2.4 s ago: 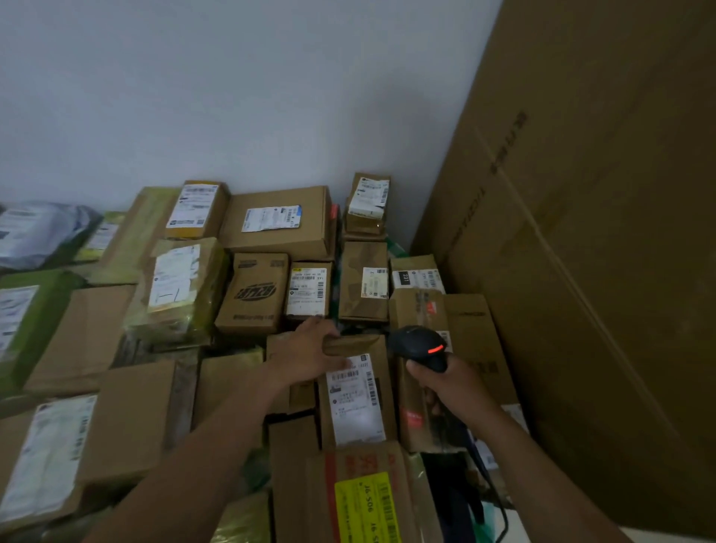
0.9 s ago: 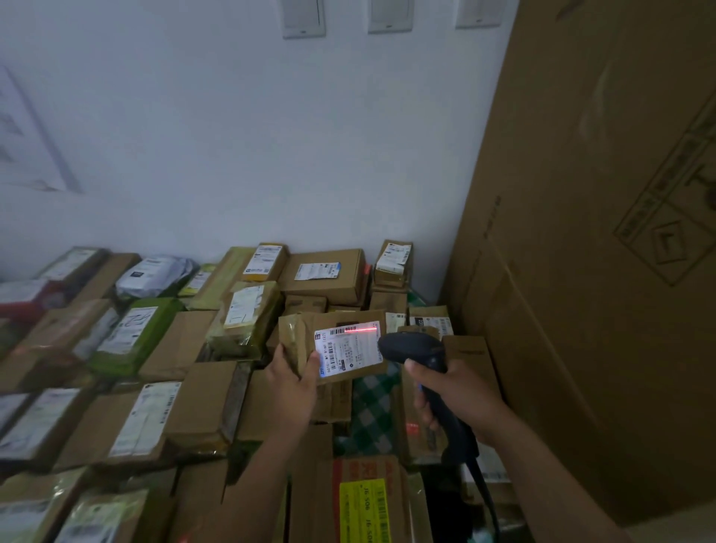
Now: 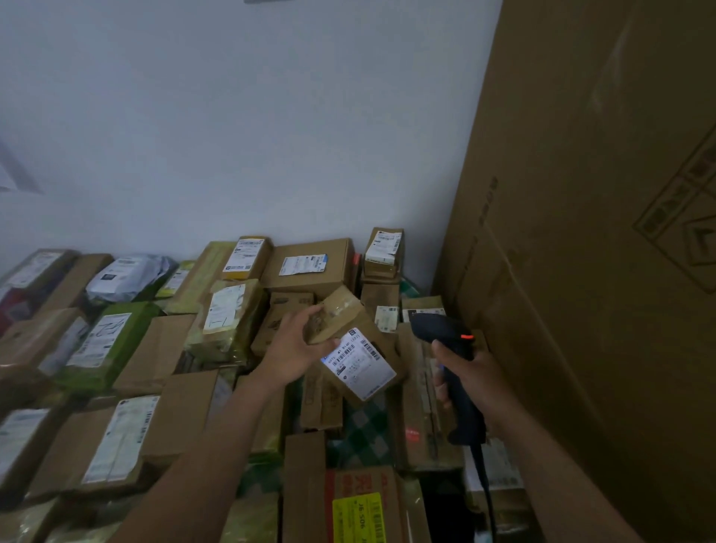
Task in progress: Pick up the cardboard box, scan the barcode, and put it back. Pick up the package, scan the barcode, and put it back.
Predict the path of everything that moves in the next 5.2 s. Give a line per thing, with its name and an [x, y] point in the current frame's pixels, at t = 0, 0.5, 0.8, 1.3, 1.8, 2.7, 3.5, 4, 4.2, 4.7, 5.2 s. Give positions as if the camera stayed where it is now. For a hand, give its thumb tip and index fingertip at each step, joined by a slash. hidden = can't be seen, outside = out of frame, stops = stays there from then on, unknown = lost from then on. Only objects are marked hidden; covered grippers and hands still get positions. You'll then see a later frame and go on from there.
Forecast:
black handheld barcode scanner: [452, 358] [435, 363] [433, 371] [418, 370] [376, 430] outside outside outside outside outside outside
flat cardboard box with white and blue label: [354, 348] [342, 370] [357, 399] [360, 426] stops
cardboard box with red tape and yellow label: [362, 509] [362, 509] [362, 509] [362, 509] [362, 509] [387, 533] outside stops
long narrow cardboard box: [304, 487] [304, 487] [304, 487] [304, 487] [304, 487] [304, 487] [308, 534] [311, 532] outside outside outside
left hand: [339, 342]/[323, 304] [332, 350]/[338, 316] [351, 368]/[357, 345] [357, 407]/[359, 364] [295, 469]/[290, 429] outside/[337, 515] outside outside outside outside outside
right hand: [429, 344]/[435, 373] [415, 355]/[421, 378] [415, 365]/[421, 388] [401, 373]/[409, 389] [359, 445]/[379, 470] outside outside outside outside outside outside

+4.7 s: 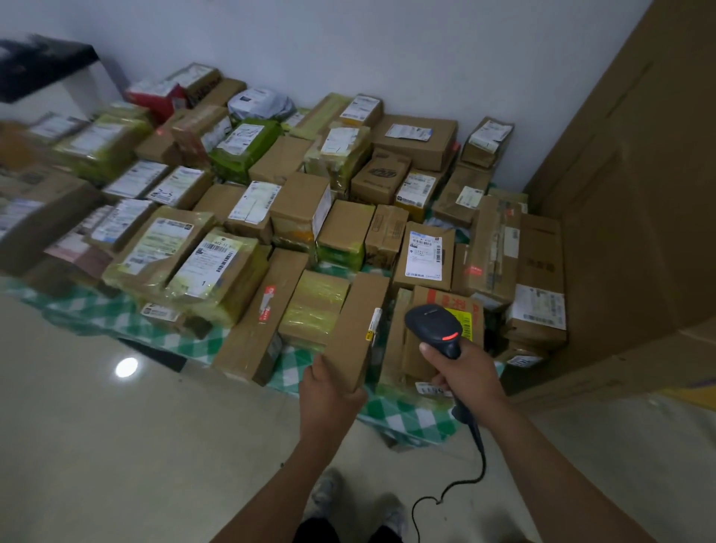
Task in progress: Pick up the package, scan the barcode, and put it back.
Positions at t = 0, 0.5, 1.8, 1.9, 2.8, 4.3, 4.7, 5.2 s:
black handheld barcode scanner: [439, 337] [407, 318] [385, 273] [389, 275] [456, 314] [440, 229] [456, 219] [492, 213]
long narrow cardboard box: [357, 330] [305, 302] [297, 252] [301, 254] [362, 309] [369, 306] stops
small cardboard box with black print: [386, 235] [386, 235] [386, 235] [386, 235] [386, 235] [390, 231] [389, 211] [443, 192]
left hand: [361, 389]/[320, 354] [255, 303]/[226, 297] [246, 269]/[218, 251] [250, 272]/[220, 252] [377, 369]/[330, 329] [385, 255]/[401, 202] [385, 243]/[400, 179] [438, 217]/[422, 162]
right hand: [421, 346]/[431, 349] [385, 320]/[392, 330] [366, 275]/[384, 299] [371, 276]/[388, 299] [435, 308]/[447, 336] [425, 229]/[431, 250] [441, 218]/[443, 234] [489, 191]/[471, 208]

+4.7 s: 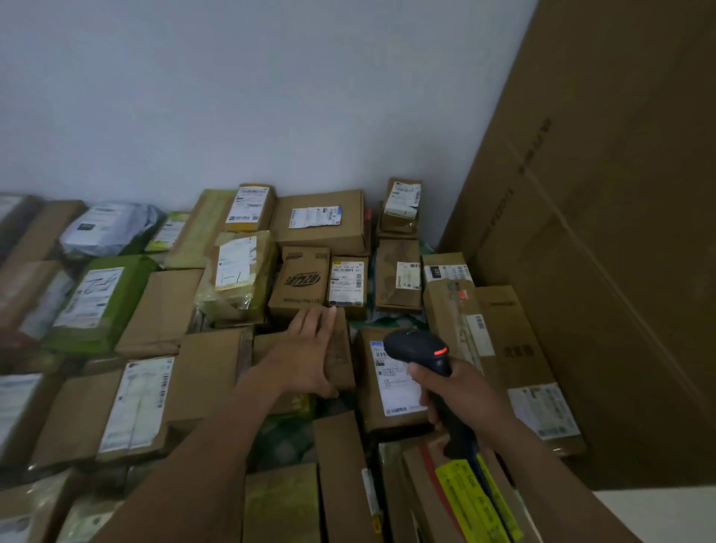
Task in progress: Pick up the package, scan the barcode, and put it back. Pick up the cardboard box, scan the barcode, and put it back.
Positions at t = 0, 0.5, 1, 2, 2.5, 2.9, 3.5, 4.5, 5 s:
black handheld barcode scanner: [427, 364] [480, 367] [510, 387] [516, 408] [478, 391] [434, 335] [424, 354] [441, 330] [456, 343]
small cardboard box with black print: [332, 349] [425, 381] [447, 402] [339, 382] [317, 373] [346, 369] [323, 347] [335, 345] [341, 338]
left hand: [342, 396]/[331, 302] [427, 424]/[365, 315] [391, 383]/[374, 337] [359, 403]/[289, 348] [343, 395]/[277, 344] [352, 385]/[329, 351] [353, 364]/[315, 332] [356, 362]/[334, 327] [365, 365]/[348, 331]
right hand: [409, 367]/[419, 389] [472, 352]/[444, 354] [506, 378]/[468, 363] [483, 386]/[490, 421] [445, 370]/[456, 403] [401, 314]/[412, 341] [396, 335]/[406, 364] [417, 317]/[424, 342] [435, 331]/[441, 352]

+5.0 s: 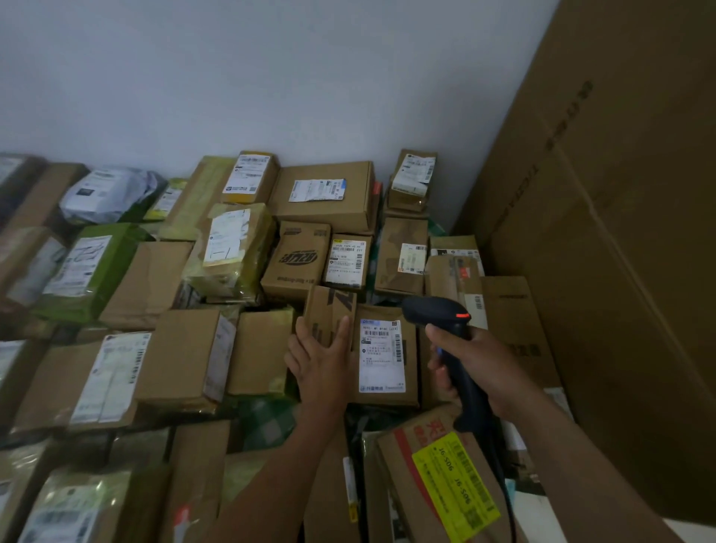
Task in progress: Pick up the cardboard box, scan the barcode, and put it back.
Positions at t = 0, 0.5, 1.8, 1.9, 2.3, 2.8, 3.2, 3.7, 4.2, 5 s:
black handheld barcode scanner: [449, 341] [448, 359] [435, 305] [435, 278] [413, 247] [433, 253] [451, 244] [473, 273] [445, 293] [428, 300]
small cardboard box with black print: [329, 325] [328, 341] stops
small box with white and yellow label: [347, 262] [347, 262] [347, 262] [347, 262] [351, 256] [351, 257] [374, 236] [396, 250] [322, 268] [321, 265]
left hand: [355, 352]/[340, 316] [338, 349]/[320, 318] [338, 339]/[320, 313] [339, 320]/[321, 294] [361, 271]/[337, 245] [371, 275]/[320, 257] [398, 264]/[337, 236] [388, 273]/[369, 245] [314, 286]/[275, 255] [312, 282]/[275, 254]
right hand: [425, 327]/[430, 350] [423, 348]/[431, 371] [412, 306]/[429, 321] [413, 279]/[429, 293] [399, 256]/[410, 260] [418, 255]/[428, 273] [430, 238]/[426, 243] [457, 263]/[440, 268] [434, 315]/[440, 306] [416, 325]/[424, 312]

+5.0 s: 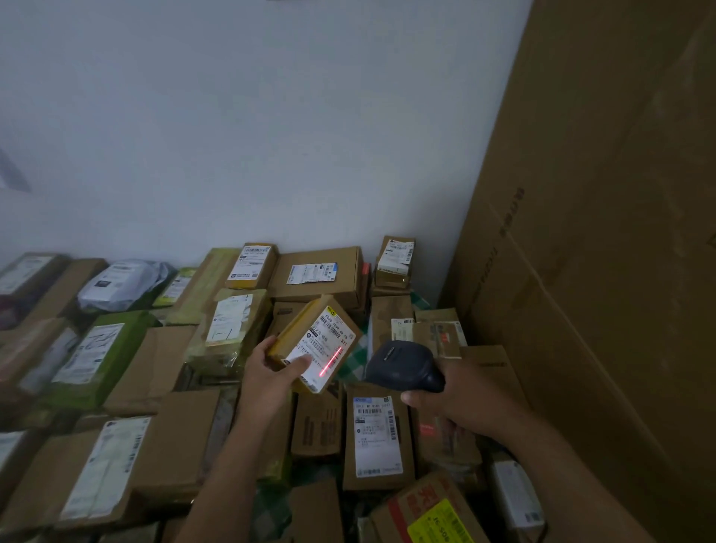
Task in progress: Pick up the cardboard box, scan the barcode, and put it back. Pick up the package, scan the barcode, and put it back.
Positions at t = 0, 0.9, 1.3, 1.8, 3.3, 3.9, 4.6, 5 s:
black handheld barcode scanner: [407, 371] [421, 329] [392, 327] [380, 331] [442, 355] [452, 365] [410, 376] [403, 381]
small box with white and yellow label: [314, 343] [346, 337] stops
brown carton with black oval logo: [282, 318] [282, 318] [282, 318] [291, 331] [383, 365] [380, 367] [298, 378] [293, 385]
left hand: [306, 359]/[273, 334] [340, 352]/[329, 346] [324, 344]/[316, 327] [319, 354]/[262, 335] [385, 391]/[353, 346] [374, 387]/[355, 354] [283, 380]/[276, 365] [280, 384]/[277, 370]
right hand: [398, 395]/[405, 382] [407, 331]/[413, 346] [377, 326]/[382, 338] [364, 331]/[369, 344] [415, 364]/[417, 341] [433, 374]/[423, 366] [411, 408]/[407, 383] [407, 410]/[400, 379]

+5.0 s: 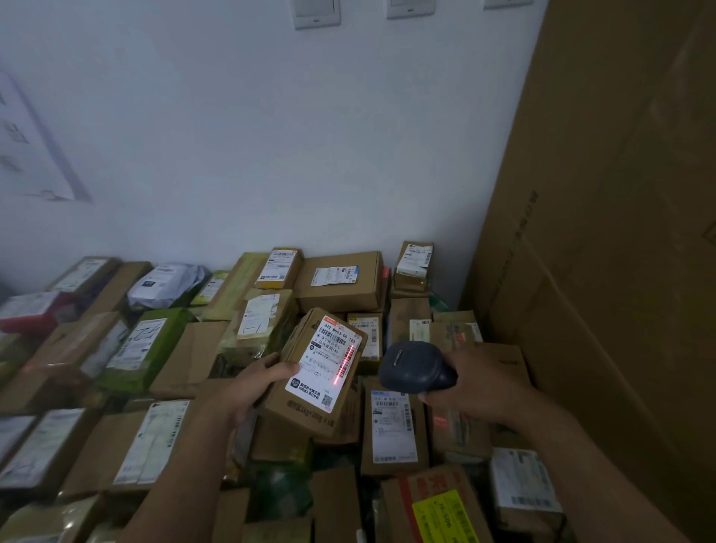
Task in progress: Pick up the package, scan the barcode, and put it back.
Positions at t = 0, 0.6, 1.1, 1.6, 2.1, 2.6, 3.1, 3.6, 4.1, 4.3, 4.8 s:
black handheld barcode scanner: [416, 371] [411, 363] [393, 334] [408, 326] [393, 336] [376, 371] [379, 405] [384, 408] [448, 400] [436, 401] [452, 417]
brown carton with black oval logo: [315, 371] [318, 368] [302, 324] [317, 320] [322, 328] [312, 342] stops
cardboard package with yellow-green tape: [281, 441] [281, 441] [281, 441] [281, 441] [281, 441] [287, 417] [294, 424] [285, 390] [379, 374] [374, 381] [309, 385]
left hand: [304, 371]/[301, 361] [308, 369]/[299, 356] [325, 338]/[255, 321] [342, 336]/[283, 324] [342, 346]/[286, 335] [313, 427]/[261, 406] [326, 452]/[256, 425] [310, 424]/[249, 390] [341, 417]/[348, 390] [380, 431]/[354, 390] [317, 432]/[276, 412]
right hand: [420, 397]/[413, 369] [410, 390]/[407, 369] [382, 347]/[388, 348] [394, 334]/[401, 339] [384, 349]/[391, 352] [367, 389]/[371, 385] [367, 423]/[372, 421] [368, 426]/[380, 429] [423, 401]/[413, 396] [405, 408]/[404, 384] [427, 420]/[439, 445]

